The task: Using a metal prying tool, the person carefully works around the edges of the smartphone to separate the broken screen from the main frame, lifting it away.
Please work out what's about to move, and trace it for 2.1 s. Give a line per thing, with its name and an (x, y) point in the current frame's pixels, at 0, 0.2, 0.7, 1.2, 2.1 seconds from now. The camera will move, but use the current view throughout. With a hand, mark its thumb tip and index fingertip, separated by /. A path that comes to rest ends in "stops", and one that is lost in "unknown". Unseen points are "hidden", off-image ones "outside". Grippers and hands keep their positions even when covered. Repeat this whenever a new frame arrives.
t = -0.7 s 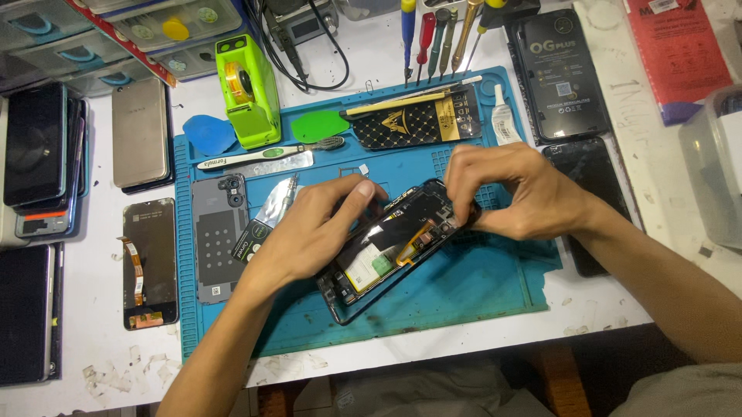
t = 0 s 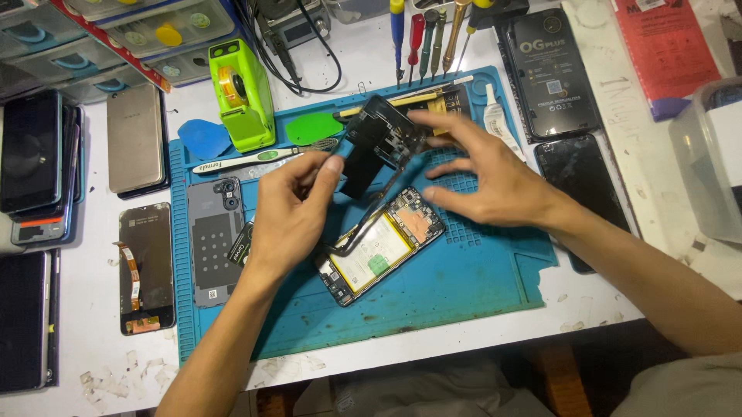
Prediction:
black plastic phone midframe: (365, 174) (342, 156) (320, 144) (336, 154) (428, 208)
opened smartphone with exposed battery: (380, 247) (380, 247) (395, 264) (388, 258) (436, 274)
left hand: (335, 167)/(350, 175) (313, 150)/(322, 172) (290, 140)/(301, 162) (308, 148)/(321, 166) (381, 198)/(390, 179)
right hand: (432, 199)/(413, 118) (438, 264)/(404, 138) (429, 250)/(426, 227) (431, 246)/(407, 214) (457, 233)/(447, 213)

